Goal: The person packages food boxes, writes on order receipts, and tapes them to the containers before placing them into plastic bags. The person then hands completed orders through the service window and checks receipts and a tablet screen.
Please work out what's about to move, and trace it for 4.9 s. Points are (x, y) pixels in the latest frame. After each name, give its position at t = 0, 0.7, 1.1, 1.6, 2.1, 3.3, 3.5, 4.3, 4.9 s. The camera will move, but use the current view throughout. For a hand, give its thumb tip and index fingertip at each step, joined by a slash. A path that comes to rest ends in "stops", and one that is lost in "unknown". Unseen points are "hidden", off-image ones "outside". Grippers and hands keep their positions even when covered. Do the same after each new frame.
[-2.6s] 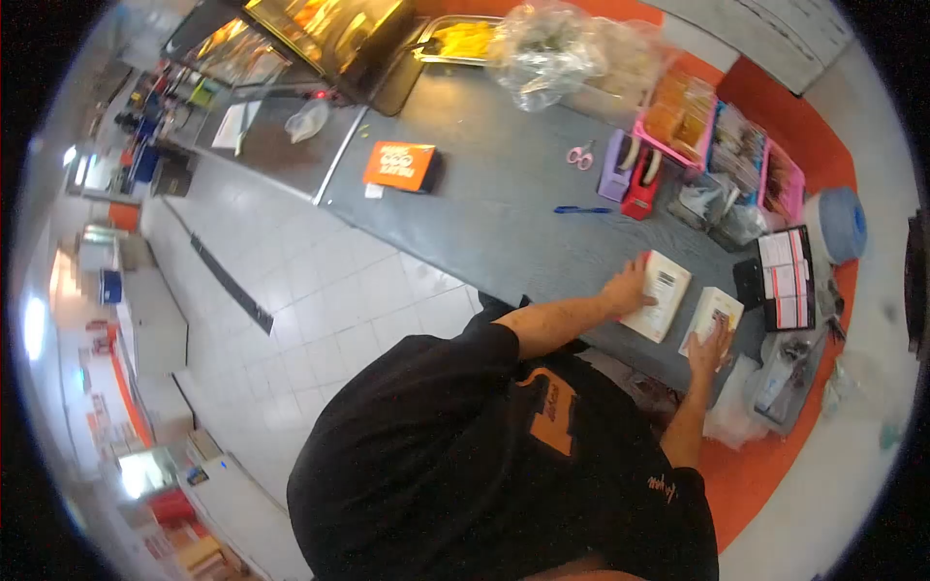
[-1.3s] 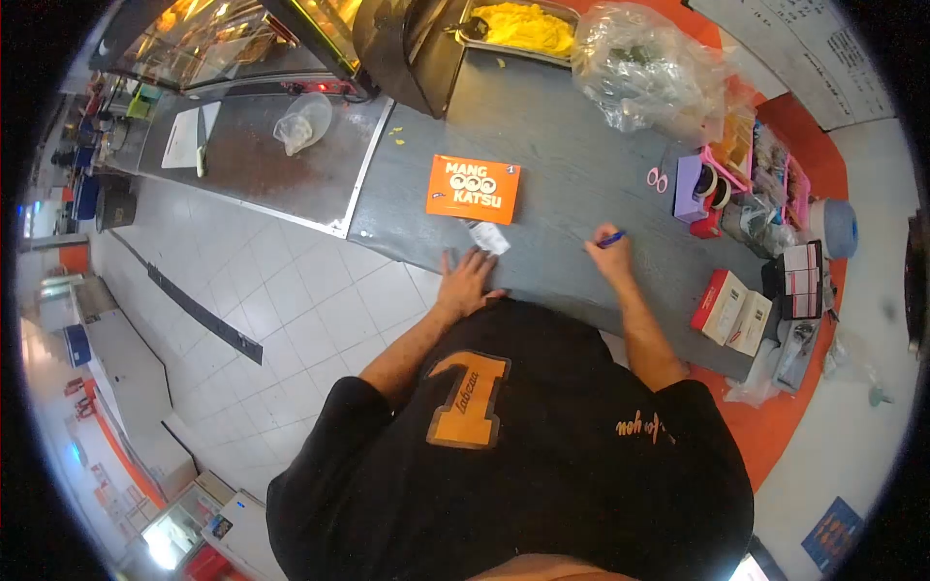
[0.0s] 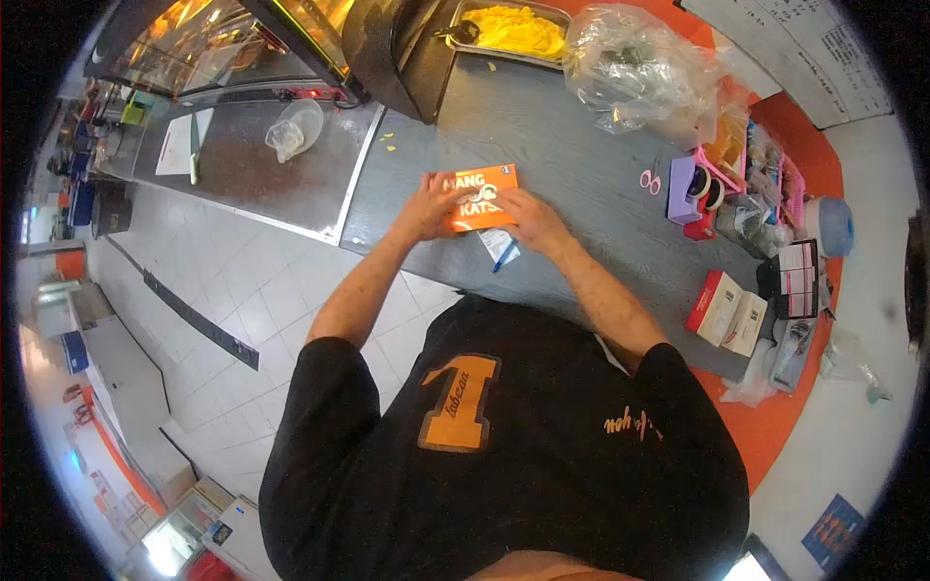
orange Mang Katsu food box: (480, 199) (487, 199) (497, 199) (495, 197) (493, 196) (628, 243) (632, 262) stops
small white order receipt: (498, 245) (498, 245) (498, 245) (498, 245) (510, 241) (652, 249) (661, 267) (657, 270) (654, 275)
left hand: (449, 236)/(477, 191) (474, 236)/(486, 201) (489, 232)/(489, 203) (488, 233)/(487, 205) (491, 231)/(487, 201) (610, 267)/(612, 235) (625, 280)/(627, 254) (617, 283)/(623, 259) (618, 285)/(623, 250)
right hand: (503, 227)/(494, 200) (540, 240)/(524, 218) (713, 219)/(713, 224) (697, 243)/(696, 243) (503, 213)/(511, 227) (622, 263)/(629, 264) (673, 253)/(673, 248) (686, 241)/(681, 244) (639, 253)/(646, 249)

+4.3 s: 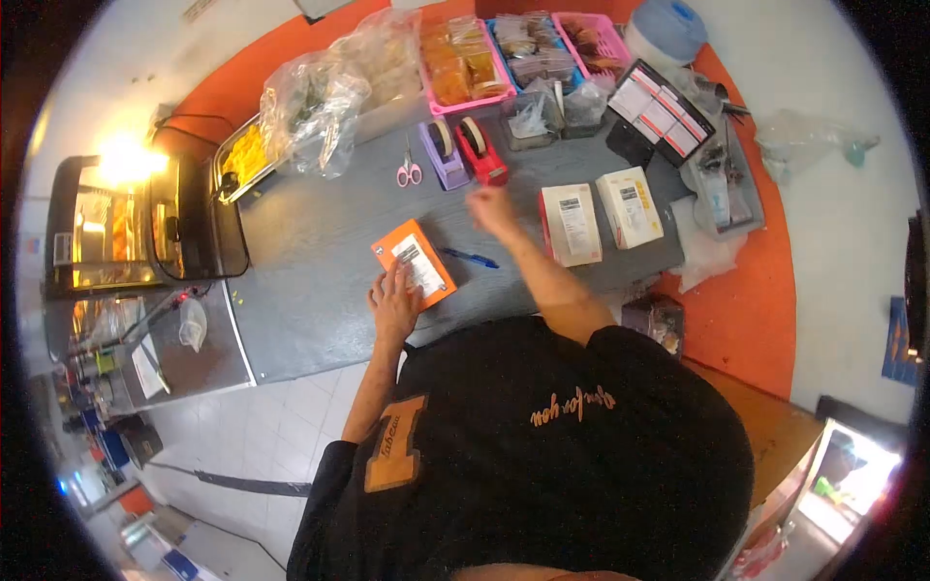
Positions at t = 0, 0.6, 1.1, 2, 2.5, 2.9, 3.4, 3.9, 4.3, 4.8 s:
orange Mang Katsu food box: (413, 264) (412, 268) (408, 271) (405, 271) (403, 273) (421, 274) (423, 279) (417, 299) (407, 296) (381, 304)
cream and yellow food box: (629, 208) (629, 208) (629, 208) (629, 208) (629, 208) (629, 208) (629, 208) (621, 220) stops
small white order receipt: (417, 264) (424, 269) (418, 268) (419, 272) (407, 271) (418, 271) (419, 278) (414, 302) (404, 293) (382, 304)
left hand: (418, 292)/(408, 269) (422, 292)/(403, 261) (426, 297)/(395, 256) (426, 303)/(397, 261) (427, 293)/(399, 251) (431, 290)/(410, 253) (443, 300)/(406, 265) (585, 254)/(553, 214) (451, 279)/(399, 271) (427, 302)/(390, 277)
right hand: (466, 198)/(468, 204) (418, 252)/(433, 239) (491, 166)/(491, 171) (442, 298)/(470, 294) (448, 319)/(454, 312) (547, 259)/(552, 252) (584, 239)/(598, 206) (608, 235)/(640, 209) (622, 129)/(630, 121) (583, 96)/(590, 104)

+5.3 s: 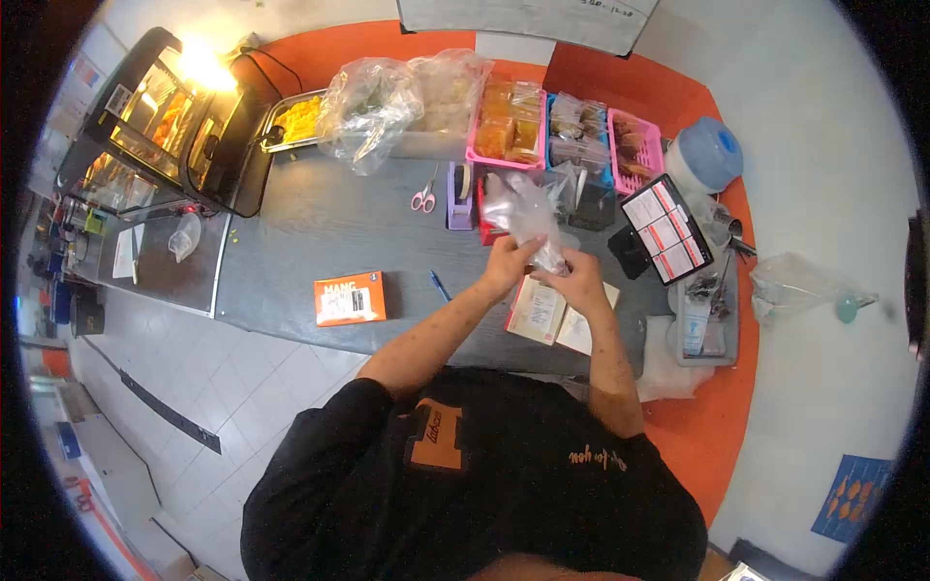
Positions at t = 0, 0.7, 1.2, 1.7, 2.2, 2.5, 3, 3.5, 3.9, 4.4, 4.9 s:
orange Mang Katsu food box: (350, 298) (350, 298) (350, 298) (356, 299) (351, 309) (351, 314) (329, 288) stops
small white order receipt: (346, 304) (346, 304) (346, 304) (346, 304) (350, 313) (351, 312) (325, 285) (322, 292) stops
small clear plastic wrapper: (526, 215) (429, 297) (471, 261) (350, 268) hidden hidden hidden hidden hidden hidden hidden
large clear plastic bag: hidden hidden hidden hidden hidden hidden hidden hidden (683, 389) (741, 444) (716, 435)
left hand: (539, 243)/(544, 244) (422, 304)/(424, 290) (458, 278)/(462, 275) (340, 299)/(339, 290) (342, 306)/(344, 303) (349, 303)/(347, 297) (327, 288)/(311, 282) (555, 299)/(557, 268) (662, 400)/(687, 387) (673, 395)/(689, 370) (689, 362)/(684, 368)
right hand: (541, 272)/(551, 266) (579, 206)/(586, 209) (471, 282)/(469, 264) (366, 266)/(364, 259) (344, 290)/(345, 265) (356, 312)/(350, 270) (632, 365)/(636, 363) (656, 376)/(655, 375) (675, 389)/(674, 389) (764, 469)/(762, 461) (780, 476)/(774, 473)

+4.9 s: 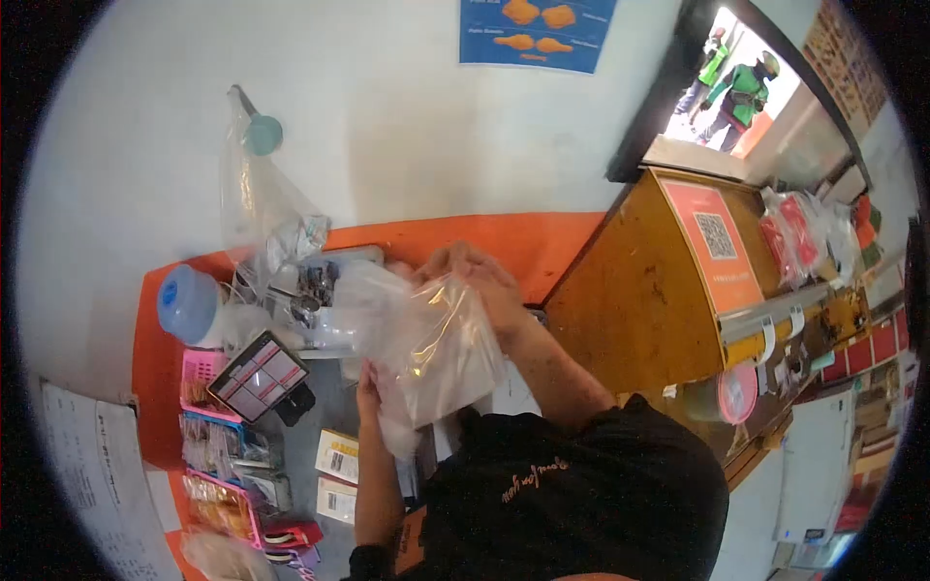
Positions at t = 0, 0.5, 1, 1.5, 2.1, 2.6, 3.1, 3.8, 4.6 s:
cream and yellow food box: (339, 456) (339, 456) (339, 456) (339, 456) (339, 456) (339, 456) (339, 456) (298, 526) outside
large clear plastic bag: (429, 346) (431, 420) (448, 425) (450, 445) (449, 472) (387, 533) outside outside outside
left hand: (365, 361)/(378, 352) (383, 440)/(391, 438) (390, 466)/(394, 459) (460, 452)/(454, 441) (416, 485)/(417, 490) outside/(402, 577) outside outside outside
right hand: (457, 271)/(452, 286) (513, 402)/(508, 405) (511, 362)/(512, 360) (456, 457)/(455, 448) (473, 455)/(456, 436) (472, 493)/(459, 499) (385, 523)/(369, 512) (333, 532)/(286, 510) outside

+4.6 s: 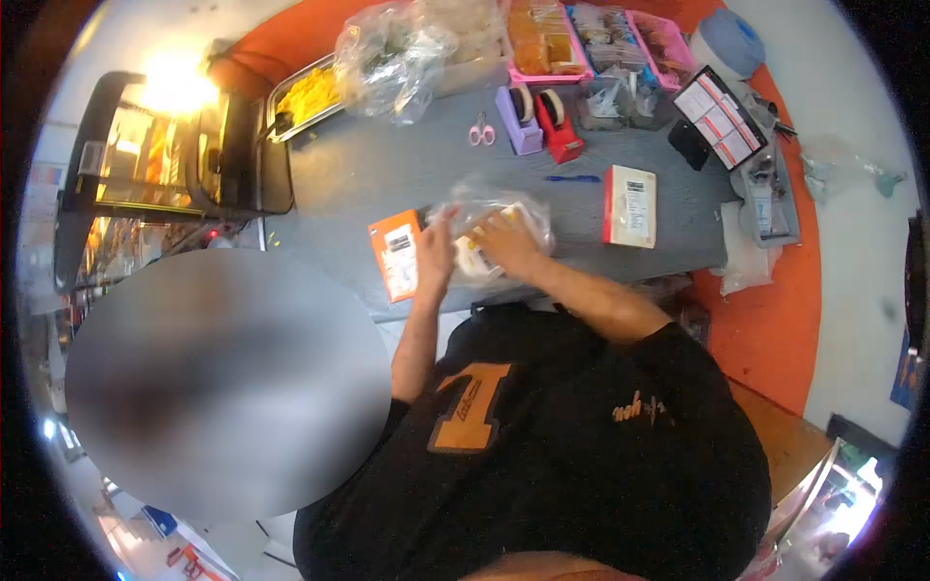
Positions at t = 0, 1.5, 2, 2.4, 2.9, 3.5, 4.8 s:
white printed order ticket: hidden outside outside outside outside (788, 527) (801, 479)
left hand: (444, 218)/(451, 211) (702, 469)/(722, 461) (692, 476)/(711, 470) (689, 485)/(704, 479) (677, 498)/(689, 494) (786, 526)/(798, 525) (803, 484)/(811, 475)
right hand: (487, 250)/(467, 233) (733, 525)/(738, 528) (693, 580)/(694, 578) outside outside outside outside

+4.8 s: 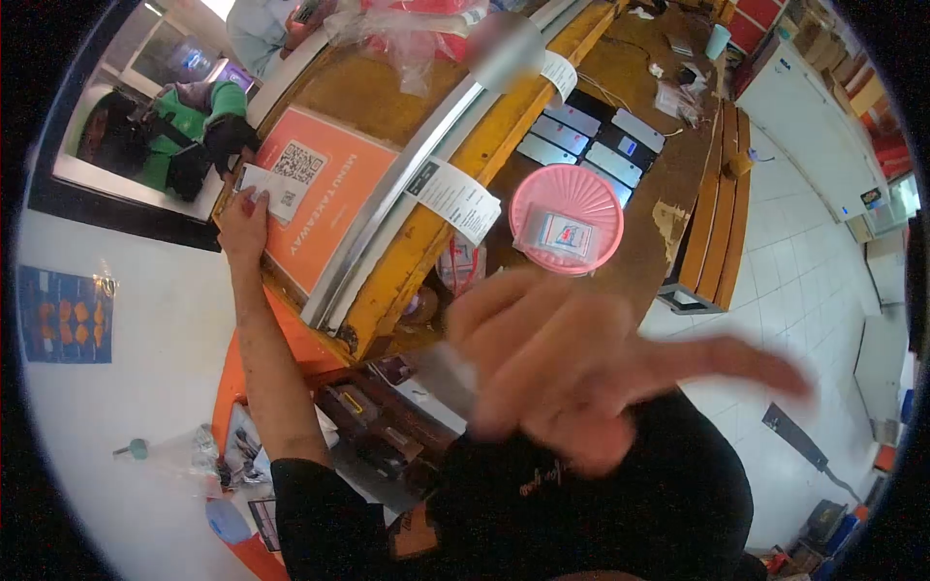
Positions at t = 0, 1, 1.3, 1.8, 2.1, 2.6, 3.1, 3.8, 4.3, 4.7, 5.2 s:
bagged red and white food box: (414, 26) (414, 26) (424, 12) (422, 8) (419, 17) (405, 12) (268, 105) (258, 114) (258, 114) (258, 114) hidden
knotted clear bag with food order: hidden hidden hidden hidden hidden hidden (393, 21) (427, 31) (295, 18) (234, 48) hidden
left hand: (264, 193)/(253, 188) (454, 243)/(424, 184) (458, 242)/(413, 185) (452, 243)/(416, 191) (451, 245)/(417, 196) (449, 242)/(415, 196) (439, 250)/(408, 202) (446, 242)/(413, 198) (438, 243)/(403, 198) (432, 249)/(415, 217) (426, 479)/(405, 478)
right hand: (576, 479)/(684, 410) (463, 204)/(490, 153) (454, 19)/outside (411, 39)/(402, 14) (420, 66)/(414, 44) (385, 51)/(379, 21) (225, 116)/(238, 93) (406, 44)/(413, 12) (255, 19)/(269, 27) (203, 84)/(209, 70) outside

